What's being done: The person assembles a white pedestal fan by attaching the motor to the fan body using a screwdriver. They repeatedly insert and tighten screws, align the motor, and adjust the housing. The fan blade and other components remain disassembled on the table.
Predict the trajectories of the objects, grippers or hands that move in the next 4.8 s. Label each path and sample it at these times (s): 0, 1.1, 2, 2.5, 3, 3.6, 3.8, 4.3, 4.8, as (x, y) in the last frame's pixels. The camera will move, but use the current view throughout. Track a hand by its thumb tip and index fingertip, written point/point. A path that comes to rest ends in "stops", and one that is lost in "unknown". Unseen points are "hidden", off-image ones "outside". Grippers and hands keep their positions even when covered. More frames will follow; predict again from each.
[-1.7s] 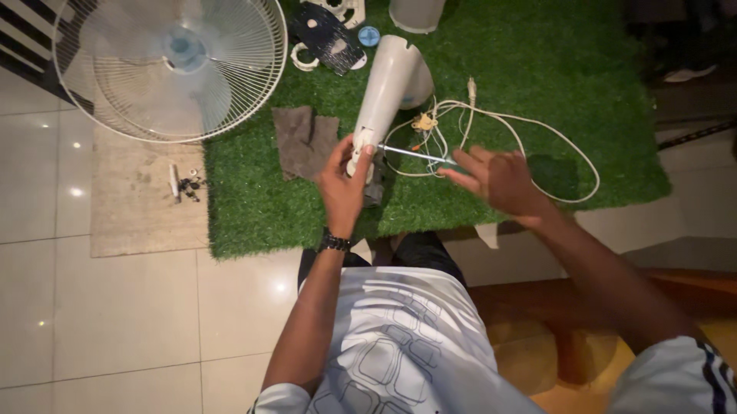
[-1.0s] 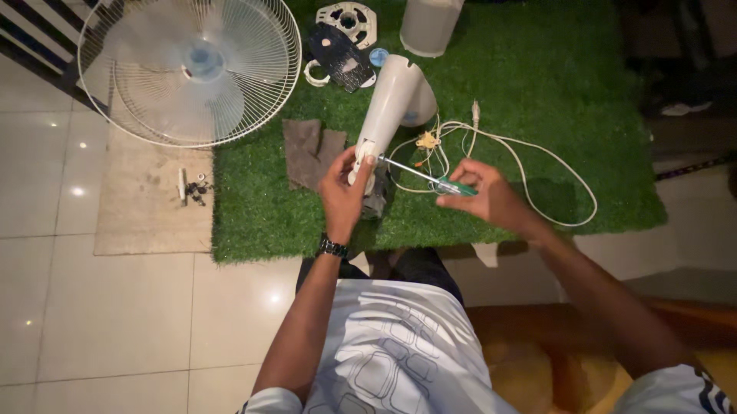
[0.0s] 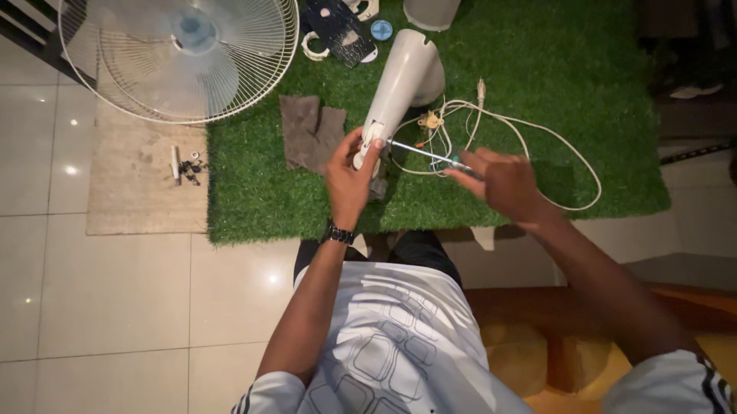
right hand: (451, 177)/(460, 165) (449, 186)/(455, 184) (454, 172)/(453, 181) (451, 179)/(460, 181) (453, 184)/(461, 168) (455, 170)/(455, 166) (450, 183)/(460, 176) (453, 181)/(463, 161) (454, 180)/(458, 158)

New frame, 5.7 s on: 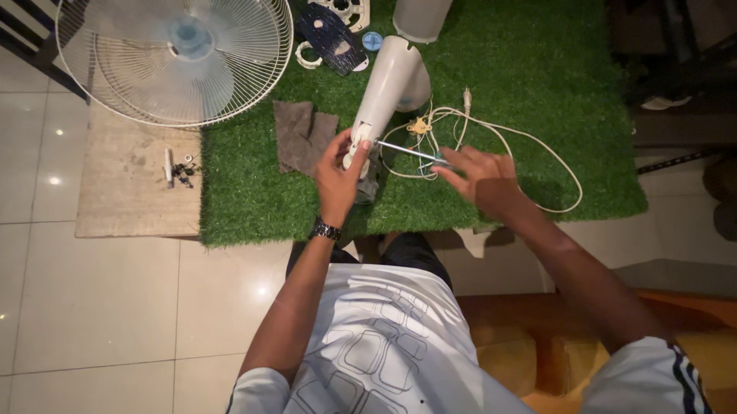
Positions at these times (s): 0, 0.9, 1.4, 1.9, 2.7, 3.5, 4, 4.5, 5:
right hand: (440, 176)/(444, 161) (437, 180)/(445, 159) (434, 177)/(440, 169) (433, 178)/(438, 168) (437, 180)/(441, 167) (434, 180)/(439, 182) (429, 184)/(437, 182) (431, 185)/(438, 175) (432, 181)/(437, 167)

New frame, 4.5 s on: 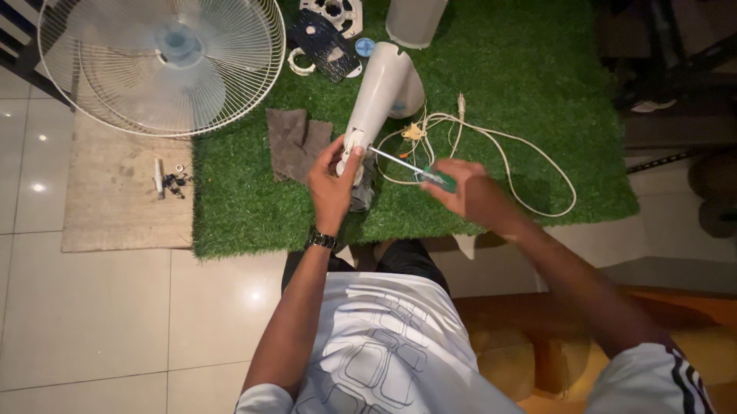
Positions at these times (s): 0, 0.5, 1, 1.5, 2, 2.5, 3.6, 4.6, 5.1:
right hand: (424, 190)/(431, 179) (425, 185)/(430, 172) (434, 184)/(440, 167) (433, 186)/(438, 172) (431, 181)/(434, 173) (429, 183)/(429, 192) (429, 189)/(435, 177) (432, 186)/(438, 175) (429, 185)/(432, 185)

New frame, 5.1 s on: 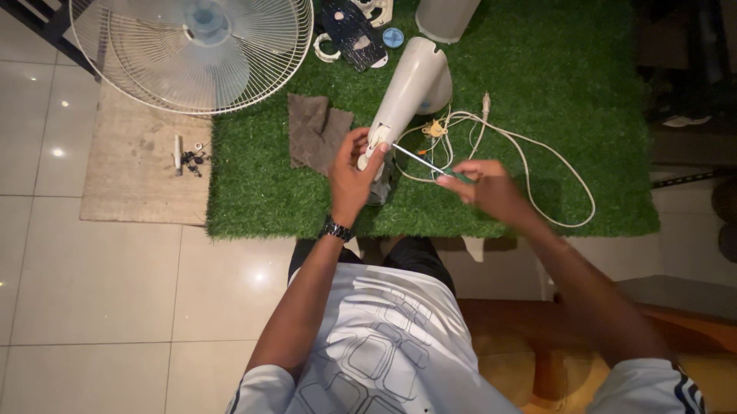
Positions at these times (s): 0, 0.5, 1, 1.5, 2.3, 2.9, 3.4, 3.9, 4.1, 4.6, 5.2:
green-handled screwdriver: (434, 168) (435, 171) (438, 174) (441, 172) (438, 168) (437, 166) (438, 158) (429, 152) (428, 150) (431, 149) (467, 199)
white fan body with motor: (397, 101) (397, 100) (398, 105) (398, 103) (402, 99) (401, 101) (400, 95) (393, 88) (392, 83) (396, 84) (399, 100)
left hand: (384, 149)/(369, 132) (382, 147)/(369, 130) (380, 148)/(368, 131) (382, 148)/(368, 131) (383, 148)/(369, 132) (384, 149)/(370, 133) (384, 119)/(375, 110) (382, 108)/(379, 103) (383, 108)/(377, 101) (385, 111)/(382, 104) (376, 111)/(369, 96)
right hand: (445, 184)/(448, 184) (447, 183)/(448, 184) (442, 186)/(446, 188) (444, 191)/(449, 178) (443, 180)/(441, 184) (444, 184)/(448, 192) (442, 180)/(455, 172) (445, 174)/(444, 168) (445, 178)/(450, 179) (436, 178)/(453, 190) (457, 218)/(470, 233)

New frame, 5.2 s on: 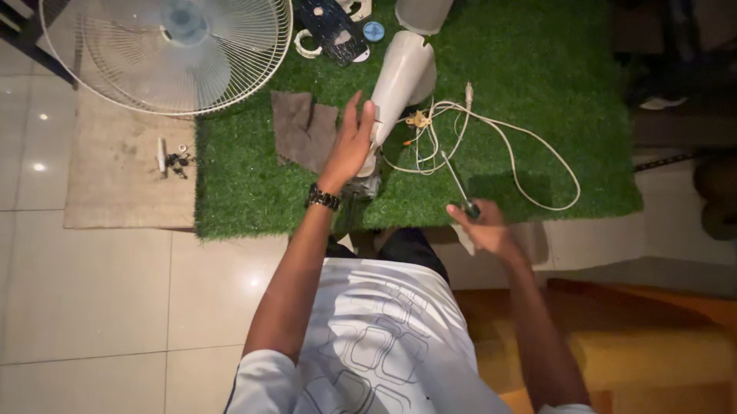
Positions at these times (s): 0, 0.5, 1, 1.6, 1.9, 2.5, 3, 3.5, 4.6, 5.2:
green-handled screwdriver: (462, 191) (307, 190) (249, 164) (239, 189) stops
white fan body with motor: (390, 94) (359, 114) (359, 114) (363, 121) (367, 133) (431, 126) (452, 151) (473, 159) (503, 178) (520, 191)
left hand: (367, 108)/(358, 93) (344, 192)/(346, 180) (290, 174)/(259, 154) (367, 192)/(353, 146) (341, 192)/(346, 132) (349, 116)/(297, 55) (418, 63)/outside (450, 34)/outside (421, 99)/outside (421, 104)/outside
right hand: (451, 211)/(464, 225) (365, 242)/(358, 186) (419, 197)/(413, 173) (390, 126)/(369, 98) (395, 143)/(398, 102) (421, 122)/(448, 99) (425, 127)/(433, 119) (432, 134)/(437, 131) (442, 154)/(465, 130) (445, 164)/(474, 121)

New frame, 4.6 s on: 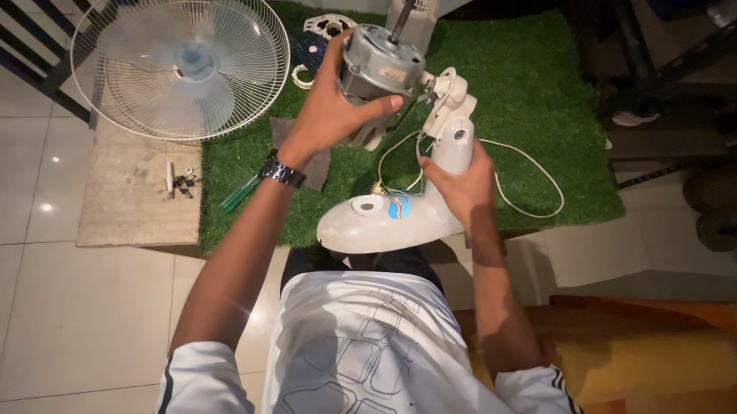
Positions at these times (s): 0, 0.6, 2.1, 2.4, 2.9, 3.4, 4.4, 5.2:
white fan body with motor: (449, 149) (454, 152) (442, 176) (441, 178) (444, 181) (452, 190) (426, 185) (408, 133)
left hand: (396, 109)/(351, 29) (395, 111)/(348, 28) (370, 103)/(348, 70) (366, 90)/(366, 77) (355, 90)/(363, 74) (296, 110)/(346, 89) (377, 110)/(344, 73) (299, 183)/(303, 166)
right hand: (422, 161)/(442, 140) (424, 169)/(448, 129) (426, 187)/(431, 173) (429, 188)/(430, 185) (431, 189)/(434, 178) (428, 198)/(453, 170) (417, 191)/(421, 180) (399, 164)/(405, 105)

